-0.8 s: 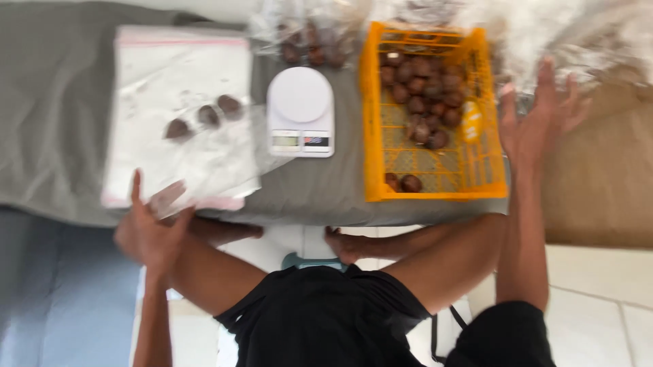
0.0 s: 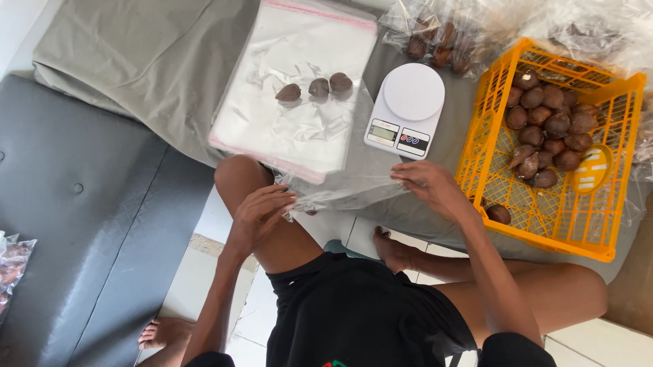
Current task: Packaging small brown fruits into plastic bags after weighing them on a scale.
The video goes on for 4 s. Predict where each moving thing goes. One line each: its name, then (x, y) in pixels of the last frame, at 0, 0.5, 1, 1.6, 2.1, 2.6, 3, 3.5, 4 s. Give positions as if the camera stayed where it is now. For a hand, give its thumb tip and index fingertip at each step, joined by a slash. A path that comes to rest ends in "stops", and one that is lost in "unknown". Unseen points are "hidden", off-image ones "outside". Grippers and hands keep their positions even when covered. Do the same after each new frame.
left hand: (289, 206)/(299, 201) (270, 201)/(284, 192) (282, 221)/(293, 208) (281, 219)/(291, 212) (277, 222)/(284, 216) (275, 216)/(283, 214) (280, 220)/(288, 220) (289, 221)/(289, 226) (287, 222)/(290, 218)
right hand: (401, 184)/(390, 178) (404, 183)/(396, 174) (409, 190)/(401, 181) (414, 182)/(405, 178) (417, 180)/(412, 176) (415, 182)/(410, 183) (415, 184)/(418, 183) (412, 184)/(419, 181) (407, 187)/(407, 184)

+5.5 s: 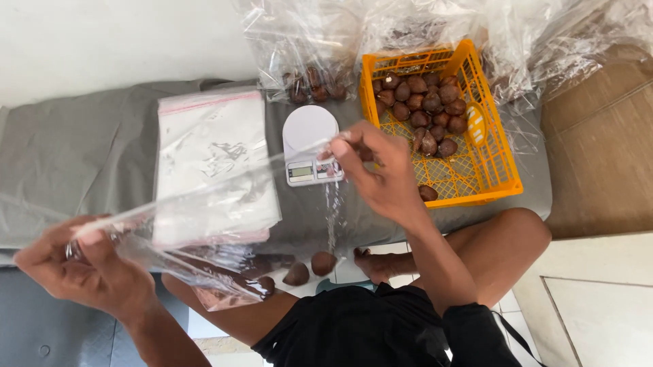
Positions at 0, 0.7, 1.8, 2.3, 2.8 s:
clear plastic bag with three brown fruits: (245, 226) (237, 215) (268, 229) (502, 59) outside
left hand: (85, 235)/(70, 235) (89, 250)/(79, 255) (210, 229)/(192, 230) (228, 218)/(234, 229) (246, 227)/(257, 224)
right hand: (336, 145)/(332, 154) (367, 164)/(356, 168) (336, 217)/(311, 200) unknown

